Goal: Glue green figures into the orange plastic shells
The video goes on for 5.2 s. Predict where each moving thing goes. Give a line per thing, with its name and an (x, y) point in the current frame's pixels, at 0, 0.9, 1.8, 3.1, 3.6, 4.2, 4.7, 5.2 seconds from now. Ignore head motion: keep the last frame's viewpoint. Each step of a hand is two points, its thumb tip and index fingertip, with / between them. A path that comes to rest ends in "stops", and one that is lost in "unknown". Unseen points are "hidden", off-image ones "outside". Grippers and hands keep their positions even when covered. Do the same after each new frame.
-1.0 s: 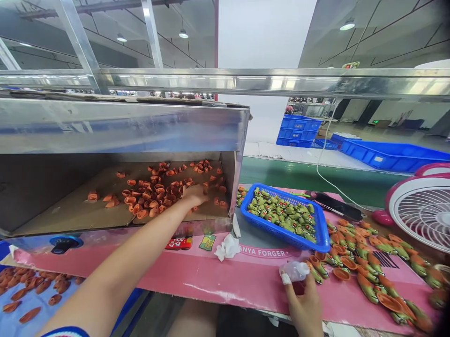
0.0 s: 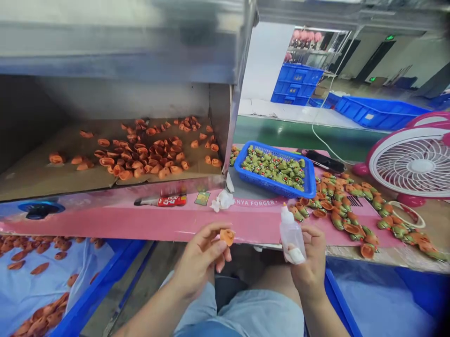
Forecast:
clear plastic glue bottle: (292, 236) (299, 312) (282, 302) (272, 297) (274, 294) (273, 295) (281, 295) (281, 295)
orange plastic shell: (227, 237) (227, 262) stops
left hand: (228, 241)/(228, 223) (227, 257)/(228, 254) stops
right hand: (289, 244)/(297, 227) (295, 334)/(298, 279) (275, 311)/(284, 272) (266, 307)/(271, 270) (268, 304)/(278, 268) (269, 302)/(272, 270) (277, 303)/(280, 270) (276, 303)/(278, 269)

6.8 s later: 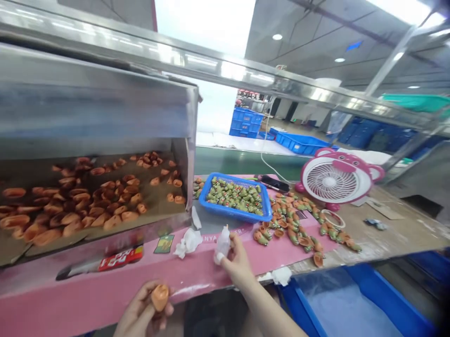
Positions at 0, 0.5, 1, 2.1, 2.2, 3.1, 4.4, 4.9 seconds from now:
orange plastic shell: (160, 297) (154, 301) (147, 307) (204, 304) (204, 302) (205, 302) (212, 307) (210, 304)
green plastic figure: hidden hidden hidden (219, 291) (220, 289) (214, 297) (224, 300) (224, 298)
right hand: (220, 255)/(224, 241) (239, 232)/(232, 217) unknown

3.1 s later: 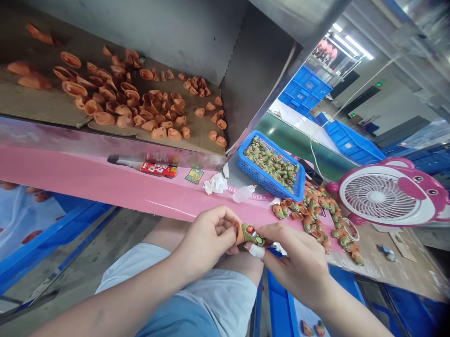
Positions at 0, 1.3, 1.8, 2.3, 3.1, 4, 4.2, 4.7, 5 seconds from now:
orange plastic shell: (239, 234) (247, 241) (245, 238) stops
green plastic figure: (252, 235) (264, 243) (261, 241) (258, 245) stops
left hand: (243, 230)/(241, 228) (251, 234)/(253, 235) (243, 228)/(244, 225) (240, 232)/(244, 236) (249, 244)/(246, 225) (246, 246)/(245, 224) (243, 244)/(243, 225) (238, 241)/(243, 229) (238, 240)/(244, 229)
right hand: (263, 242)/(256, 236) (274, 254)/(265, 241) (264, 251)/(265, 239) (258, 257)/(260, 241) (259, 255)/(261, 251) (259, 256)/(258, 248) (258, 256)/(259, 248) (258, 258)/(257, 244) (257, 256)/(257, 242)

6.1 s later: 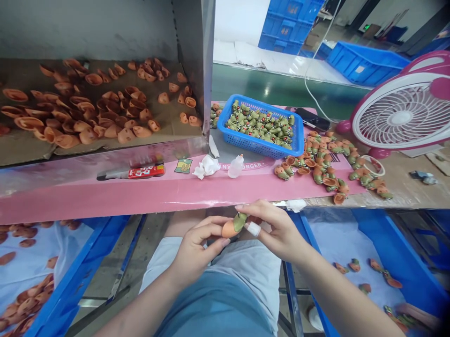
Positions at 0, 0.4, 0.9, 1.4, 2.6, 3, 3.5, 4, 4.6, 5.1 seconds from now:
clear plastic glue bottle: (236, 167) (236, 167) (236, 167) (236, 167) (240, 165) (249, 165) (272, 219) (274, 253) (260, 261) (261, 258)
orange plastic shell: (229, 229) (228, 227) (264, 183) (260, 165) stops
green plastic figure: (240, 221) (237, 220) (272, 185) (266, 169) stops
orange plastic shell: hidden hidden hidden hidden hidden (153, 168) (204, 224) (208, 225) stops
left hand: (229, 240)/(236, 235) (219, 235)/(231, 230) (217, 229)/(225, 218) (155, 201)/(164, 189) unknown
right hand: (249, 225)/(237, 209) (248, 229)/(239, 215) (271, 189)/(270, 185) (265, 177)/(269, 167) (235, 174)/(239, 163) (246, 175)/(253, 163) (269, 225)/(277, 206) (275, 263)/(276, 228) (258, 266)/(267, 235) (257, 260)/(266, 232)

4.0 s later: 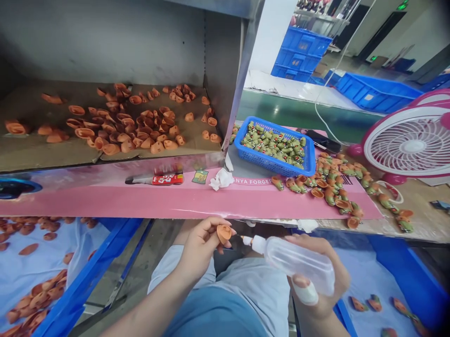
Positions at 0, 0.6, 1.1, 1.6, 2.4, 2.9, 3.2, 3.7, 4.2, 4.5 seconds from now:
clear plastic glue bottle: (295, 262) (283, 267) (283, 265) (278, 264) (270, 260) (265, 262) (267, 261) stops
right hand: (294, 275)/(293, 242) (277, 277)/(286, 247) (275, 271)/(284, 244) (273, 272)/(281, 245) (265, 268)/(275, 240) (264, 272)/(271, 243) (265, 271)/(272, 243) (265, 274)/(272, 244) (269, 271)/(272, 245) (269, 268)/(273, 245)

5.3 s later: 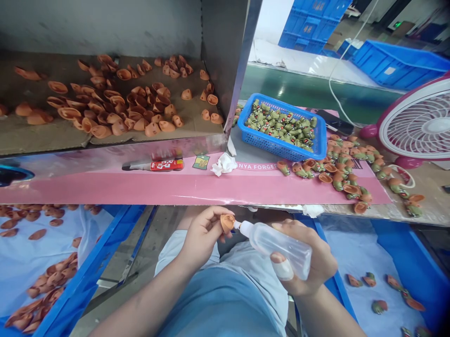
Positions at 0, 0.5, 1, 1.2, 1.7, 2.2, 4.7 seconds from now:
clear plastic glue bottle: (278, 248) (280, 249) (278, 250) (277, 246) (277, 241) (276, 241) (258, 158)
orange plastic shell: (227, 223) (225, 221) (226, 221) (227, 222) (227, 221) (228, 220) (208, 211)
left hand: (229, 220)/(232, 215) (227, 218)/(231, 214) (228, 218)/(231, 215) (229, 219)/(232, 214) (230, 219)/(233, 214) (229, 218)/(232, 213) (212, 206)/(212, 202)
right hand: (271, 255)/(278, 230) (275, 254)/(280, 231) (272, 253)/(278, 231) (272, 253)/(279, 231) (271, 246)/(276, 226) (269, 246)/(274, 226) (300, 133)/(303, 130)

